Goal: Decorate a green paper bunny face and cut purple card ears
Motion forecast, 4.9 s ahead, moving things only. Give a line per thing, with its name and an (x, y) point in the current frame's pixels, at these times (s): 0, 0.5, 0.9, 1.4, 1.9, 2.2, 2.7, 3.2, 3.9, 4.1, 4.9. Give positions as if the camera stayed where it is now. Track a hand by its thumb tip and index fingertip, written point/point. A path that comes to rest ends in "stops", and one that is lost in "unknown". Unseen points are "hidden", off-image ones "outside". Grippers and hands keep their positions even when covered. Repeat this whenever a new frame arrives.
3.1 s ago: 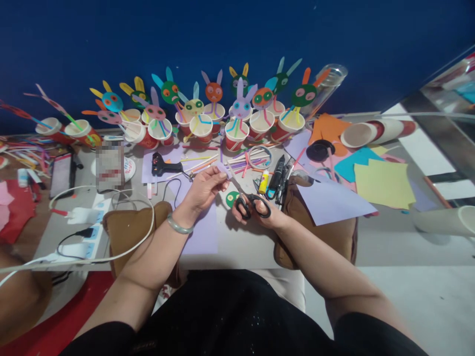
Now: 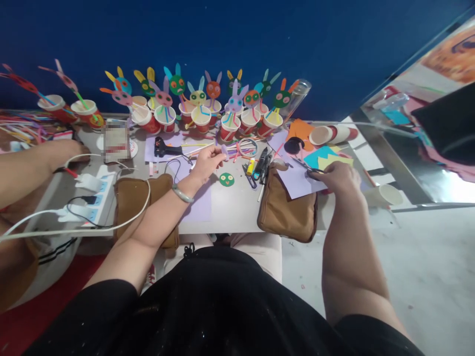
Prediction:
green paper bunny face: (226, 179) (226, 179) (225, 179) (224, 195) stops
small purple card ear: (224, 152) (225, 167) (221, 164) (217, 162) (215, 153) (222, 164) (229, 163) (233, 160) (224, 166) (225, 170) (224, 172)
left hand: (225, 157)/(224, 157) (223, 174)/(219, 173) (217, 169)/(217, 168) (211, 169)/(212, 167) (213, 160)/(212, 158) (225, 169)/(219, 168) (212, 159)/(218, 154) (225, 188)/(225, 168) (226, 170)/(228, 164) (226, 169)/(227, 167) (218, 169)/(219, 170)
right hand: (310, 172)/(320, 173) (264, 175)/(268, 175) (228, 185)/(225, 174) (222, 201)/(219, 191) (226, 188)/(226, 182) (218, 168)/(224, 164) (226, 158)/(232, 164) (233, 154)/(235, 161) (225, 165)/(226, 169) (225, 168)/(226, 171) (225, 172)/(225, 167)

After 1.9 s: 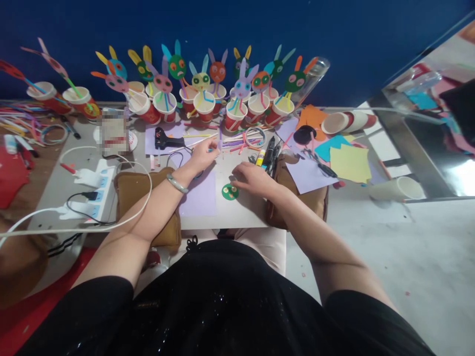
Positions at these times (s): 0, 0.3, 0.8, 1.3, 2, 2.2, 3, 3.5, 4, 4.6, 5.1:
small purple card ear: (220, 145) (228, 156) (235, 155) (240, 151) (230, 157) (231, 162) (230, 164) (231, 166) hidden hidden hidden
left hand: (218, 153)/(216, 150) (230, 163)/(224, 161) (216, 152)/(223, 146) (230, 182)/(229, 161) (232, 163)/(233, 157) (231, 162)/(232, 160) (222, 162)/(224, 163) (221, 161)/(222, 161) (221, 165)/(223, 170) (223, 168)/(225, 171) (222, 165)/(232, 162)
right hand: (231, 182)/(232, 176) (223, 161)/(229, 156) (232, 150)/(237, 156) (239, 146)/(241, 153) (230, 158)/(231, 162) (230, 161)/(231, 164) (230, 165)/(230, 160) (235, 165)/(232, 166) (238, 170)/(231, 169) stops

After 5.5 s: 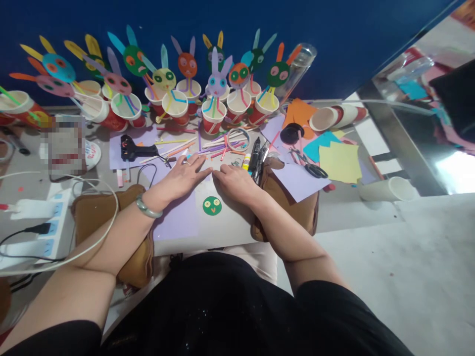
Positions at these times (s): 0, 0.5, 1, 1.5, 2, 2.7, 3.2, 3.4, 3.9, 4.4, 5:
yellow glue tube: (246, 162) (246, 162) (245, 162) (237, 158) (232, 161) (229, 164) (224, 165) stops
right hand: (220, 178)/(216, 176) (240, 169)/(251, 164) (245, 167)/(248, 159) (236, 162)/(237, 153) (232, 164)/(228, 161) (227, 167)/(223, 163) (219, 165)/(223, 168) (218, 165)/(224, 167) (221, 172)/(221, 167) stops

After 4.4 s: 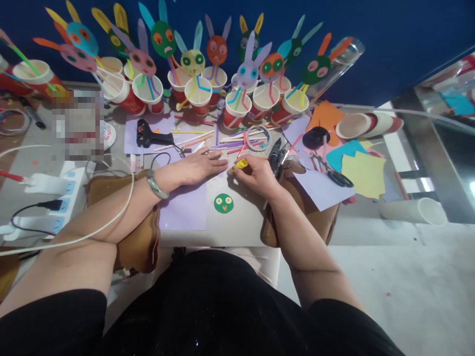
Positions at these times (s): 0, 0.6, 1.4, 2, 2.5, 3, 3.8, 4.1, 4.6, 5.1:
yellow glue tube: (240, 165) (242, 165) (237, 169) (233, 168) stops
left hand: (215, 171)/(230, 171) (213, 171)/(229, 172) (212, 171)/(230, 171) (202, 171)/(229, 172) (201, 176)/(233, 174) (196, 174)/(230, 175) stops
right hand: (235, 168)/(235, 168) (236, 168)/(236, 167) (232, 170)/(235, 170) (227, 171)/(226, 170) stops

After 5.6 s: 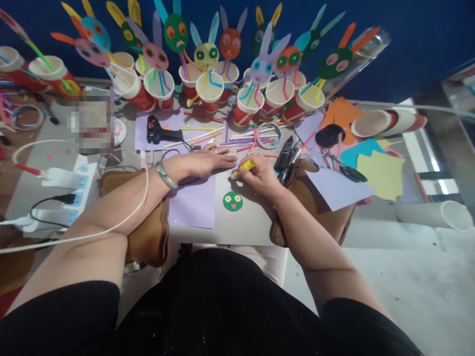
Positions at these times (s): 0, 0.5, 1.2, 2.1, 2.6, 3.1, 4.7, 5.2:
yellow glue tube: (245, 166) (242, 167) (251, 162) (244, 164) (242, 167) (243, 166) (251, 161) (266, 154)
right hand: (240, 168)/(239, 167) (234, 170)/(233, 170) (242, 165)/(242, 165) (237, 167)/(237, 167) (234, 170)/(235, 170) (236, 170)/(237, 171) (245, 166)/(246, 166) (259, 152)/(262, 154)

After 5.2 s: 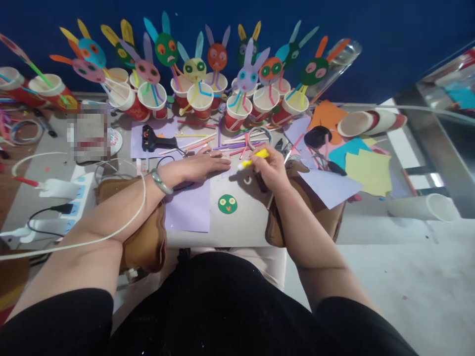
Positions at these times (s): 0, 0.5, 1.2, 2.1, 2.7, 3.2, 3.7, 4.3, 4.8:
yellow glue tube: (256, 157) (277, 138) (293, 123) (283, 130) stops
small purple card ear: (226, 175) (226, 175) (226, 175) (226, 175) (226, 175) (226, 175) (226, 175) (229, 167) (231, 160)
left hand: (207, 176)/(232, 173) (211, 170)/(230, 167) (213, 164)/(219, 161) (218, 165)/(222, 163) (222, 165)/(222, 163) (223, 165)/(224, 165) (221, 165)/(223, 168) (222, 166)/(223, 165) (223, 162)/(224, 163)
right hand: (249, 155)/(253, 157) (276, 140)/(266, 135) (286, 129)/(289, 129) unknown

